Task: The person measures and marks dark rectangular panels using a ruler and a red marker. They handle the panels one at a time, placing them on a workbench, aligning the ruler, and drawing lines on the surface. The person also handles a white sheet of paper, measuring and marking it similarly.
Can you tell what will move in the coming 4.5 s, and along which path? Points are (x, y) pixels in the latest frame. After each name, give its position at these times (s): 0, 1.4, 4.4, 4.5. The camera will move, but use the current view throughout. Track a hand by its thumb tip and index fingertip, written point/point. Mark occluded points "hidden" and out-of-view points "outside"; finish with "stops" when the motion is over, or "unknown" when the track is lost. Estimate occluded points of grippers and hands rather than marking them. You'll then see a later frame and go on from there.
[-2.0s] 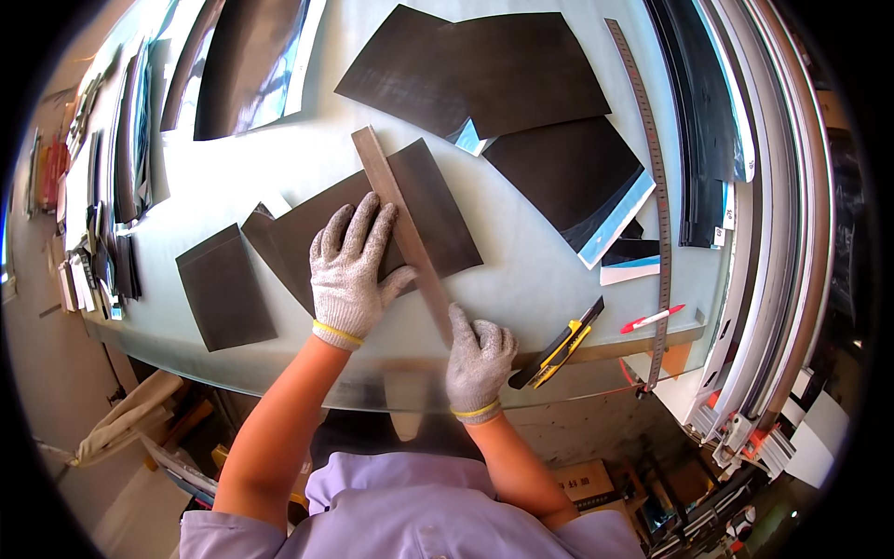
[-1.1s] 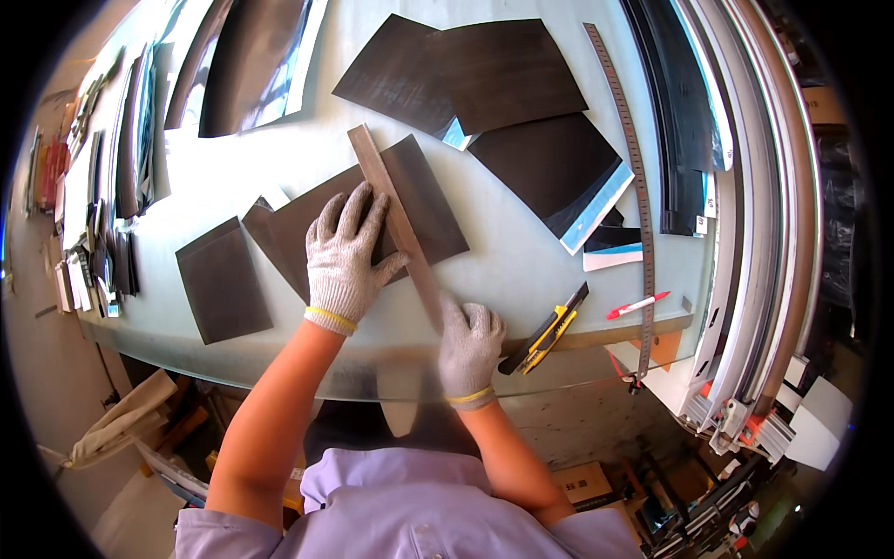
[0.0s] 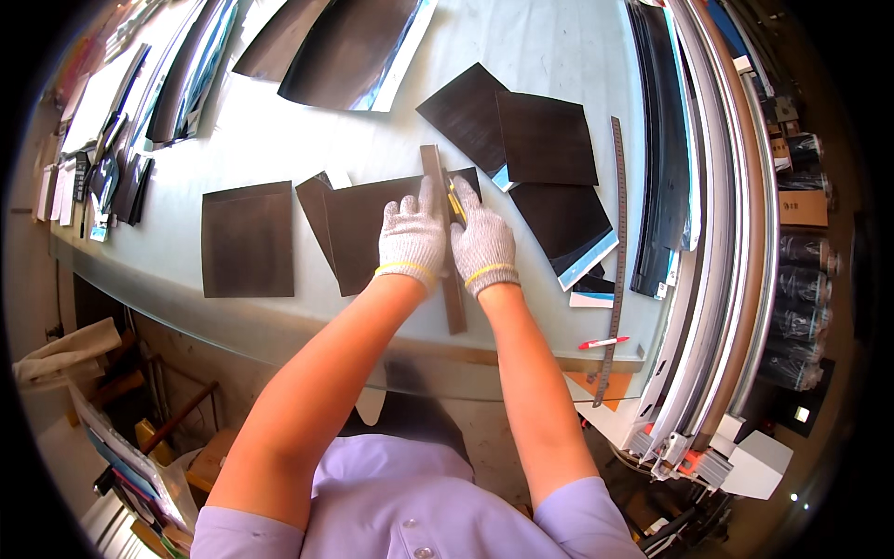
short brown straightedge: (446, 240) (466, 216) (530, 229) (530, 229)
yellow and black utility knife: (455, 207) (566, 337) stops
dark film panel: (374, 233) (387, 232) (294, 250) (292, 249)
left hand: (428, 245)/(432, 186) (370, 263)/(324, 213) (254, 268)/(272, 245) (258, 271)/(275, 249)
right hand: (457, 224)/(459, 181) (478, 287)/(484, 278) (341, 287)/(357, 315) (339, 289)/(354, 316)

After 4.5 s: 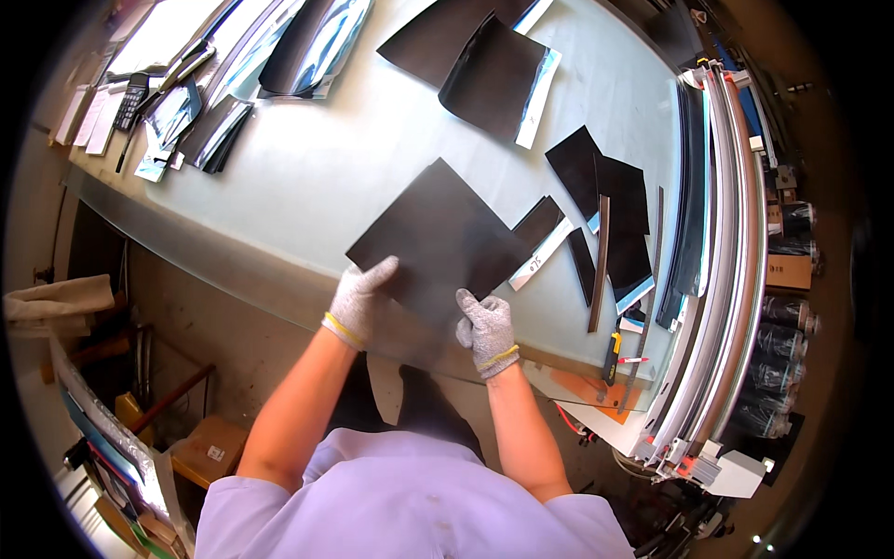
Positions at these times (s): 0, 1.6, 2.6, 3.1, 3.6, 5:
dark film panel: (437, 245) (366, 230) (384, 236) (379, 237) (381, 234) (467, 282)
black square film panel: (624, 196) (624, 196) (624, 196) (644, 187) (637, 200) (637, 200)
left hand: (397, 259)/(404, 240) (332, 215)/(333, 208) (353, 223)/(349, 216) (351, 225)/(345, 218) (349, 222)/(342, 213) (418, 258)/(427, 244)
right hand: (461, 290)/(470, 316) (595, 328)/(596, 323) (632, 228)/(649, 234) (669, 214)/(671, 212) (634, 284)/(644, 289) (508, 306)/(508, 295)

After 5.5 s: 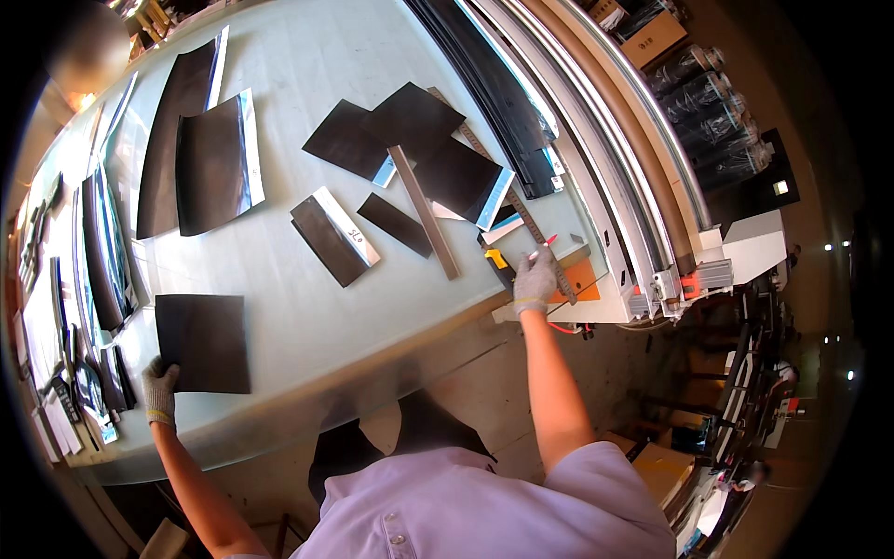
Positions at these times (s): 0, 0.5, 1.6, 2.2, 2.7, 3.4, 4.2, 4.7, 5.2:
long steel ruler: (511, 193) (511, 193) (511, 193) (511, 193) (511, 193) (511, 193) (606, 191) (393, 350) (403, 338)
red and white marker: (542, 247) (547, 250) (463, 313) (429, 268) stops
dark film panel: (203, 344) (179, 342) stops
dark panel with blue and white edge: (464, 182) (464, 182) (348, 313) (317, 321) (326, 317) (282, 317) (302, 305) (302, 316) (299, 318)
left hand: (175, 362)/(168, 344) (458, 288)/(453, 258) (339, 362)/(346, 371) (311, 376)/(313, 374) (316, 374)/(316, 371) (287, 377)/(294, 383) (301, 351)/(282, 326) (305, 355)/(291, 330) (305, 356)/(291, 330)
right hand: (514, 256)/(530, 246) (542, 253)/(547, 239) (448, 311)/(450, 298) (335, 370)/(331, 364) (329, 339)/(334, 335) (506, 261)/(522, 256) (554, 334)/(568, 325) (445, 371)/(439, 343) (454, 358)/(446, 334)

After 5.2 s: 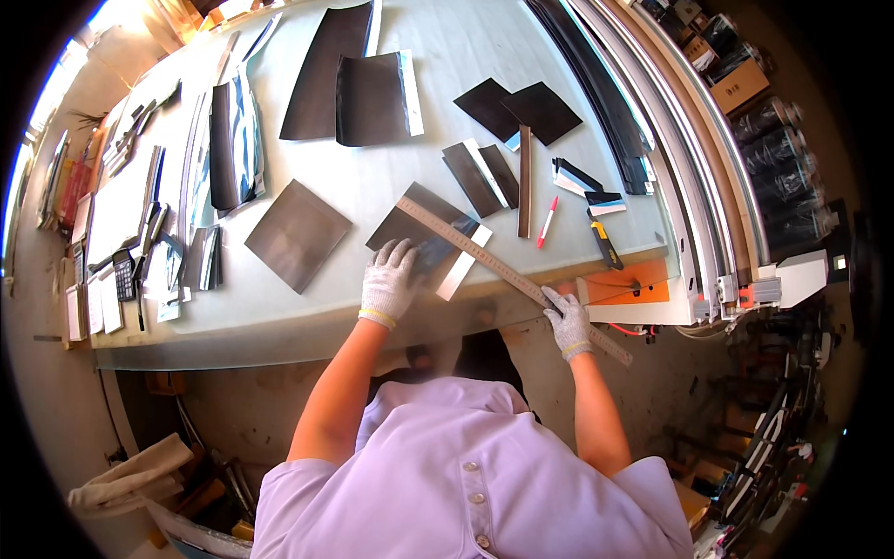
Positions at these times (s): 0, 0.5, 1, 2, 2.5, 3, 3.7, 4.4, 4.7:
long steel ruler: (514, 278) (517, 280) (581, 235) (641, 210) stops
dark panel with blue and white edge: (427, 239) (427, 239) (412, 247) (399, 239) (406, 230) (421, 219) stops
small black film strip: (605, 201) (605, 201) (605, 201) (600, 201) (600, 205) (609, 204) (541, 238) (565, 224) (590, 234)
white backing paper strip: hidden hidden hidden hidden hidden hidden (507, 243) (554, 237) (572, 235)
left hand: (420, 277)/(416, 248) (419, 277)/(414, 249) (392, 264)/(400, 244) (400, 232)/(396, 215) (373, 210)/(372, 194) (512, 245)/(512, 233) (523, 246)/(529, 251) (558, 241)/(559, 244) (557, 230)/(553, 237)
right hand: (547, 313)/(547, 287) (546, 313)/(545, 288) (596, 282)/(603, 261) (604, 214)/(605, 194) (602, 222)/(607, 213) (603, 221)/(607, 220) (545, 264)/(544, 263) (565, 260)/(565, 264) (595, 257)/(592, 261)

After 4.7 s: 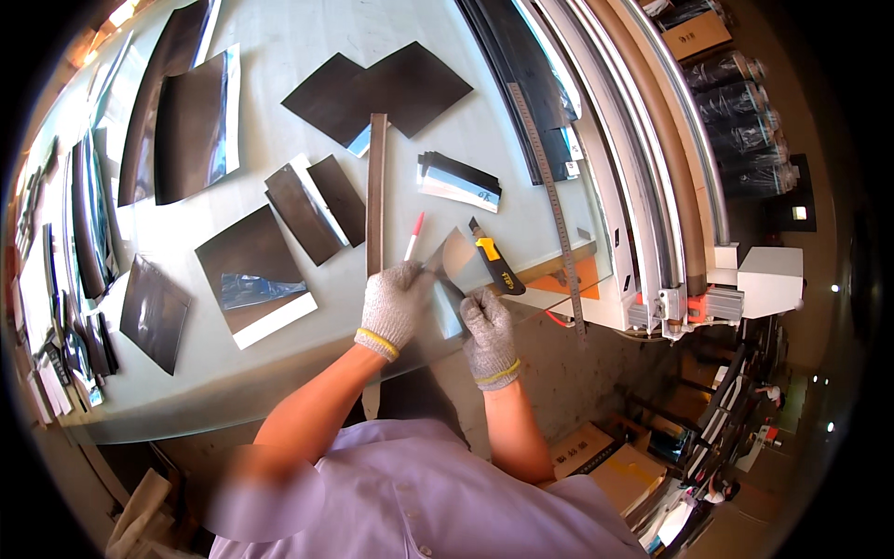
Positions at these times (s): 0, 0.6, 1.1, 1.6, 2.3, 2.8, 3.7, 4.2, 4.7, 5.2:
small black film strip: (450, 291) (482, 263) (405, 299) (339, 329) (394, 324) (398, 324) (385, 334) (355, 350) (325, 347) (303, 395)
white backing paper strip: (453, 253) (481, 213) stops
white backing paper strip: hidden hidden hidden (362, 293) (397, 303) (408, 310) (406, 314) (376, 327) (364, 329) (358, 358)
blue protective film strip: hidden (461, 265) (430, 289) (394, 317) (474, 269) stops
left hand: (419, 264)/(418, 269) (458, 271)/(458, 272) (400, 320)/(399, 311) (331, 333)/(333, 338) (371, 322)/(372, 318) (381, 302)/(389, 309) (376, 320)/(383, 319) (331, 322)/(334, 322) (282, 341)/(259, 317) (321, 370)/(323, 366)
right hand: (471, 301)/(469, 305) (488, 299)/(495, 291) (413, 318)/(420, 304) (395, 307)/(392, 303) (409, 301)/(408, 297) (413, 321)/(410, 312) (400, 332)/(396, 317) (386, 350)/(385, 340) (385, 344)/(386, 343) (344, 372)/(342, 366)

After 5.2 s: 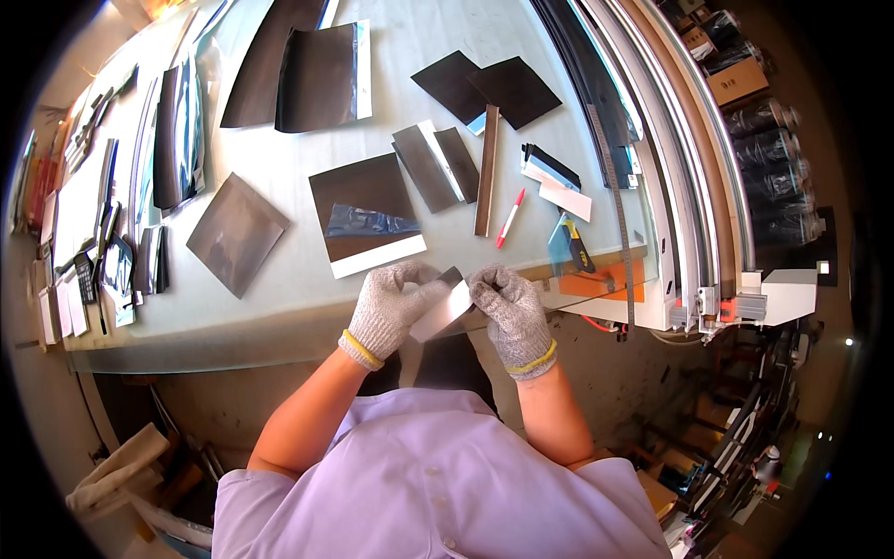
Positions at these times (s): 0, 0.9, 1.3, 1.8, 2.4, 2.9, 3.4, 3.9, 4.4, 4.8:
small black film strip: (440, 295) (498, 280) (634, 284) (457, 238) (402, 286) (396, 263) (400, 257) (401, 257) (386, 264) (383, 268)
white backing paper strip: (444, 312) (470, 292) (503, 256) (549, 203) stops
left hand: (443, 288)/(440, 289) (451, 264)/(451, 269) (527, 213)/(511, 203) (454, 245)/(456, 246) (390, 288)/(380, 267) (394, 259)/(383, 263) (398, 257)/(384, 264) (395, 257)/(382, 263) (373, 268)/(355, 272) (345, 273)/(335, 283)
right hand: (471, 287)/(467, 284) (532, 289)/(541, 276) (658, 277)/(665, 268) (503, 248)/(488, 231) (417, 288)/(422, 285) (434, 236)/(422, 229) (431, 233)/(417, 225) (430, 234)/(420, 223) (419, 247)/(427, 222) (422, 249)/(430, 224)

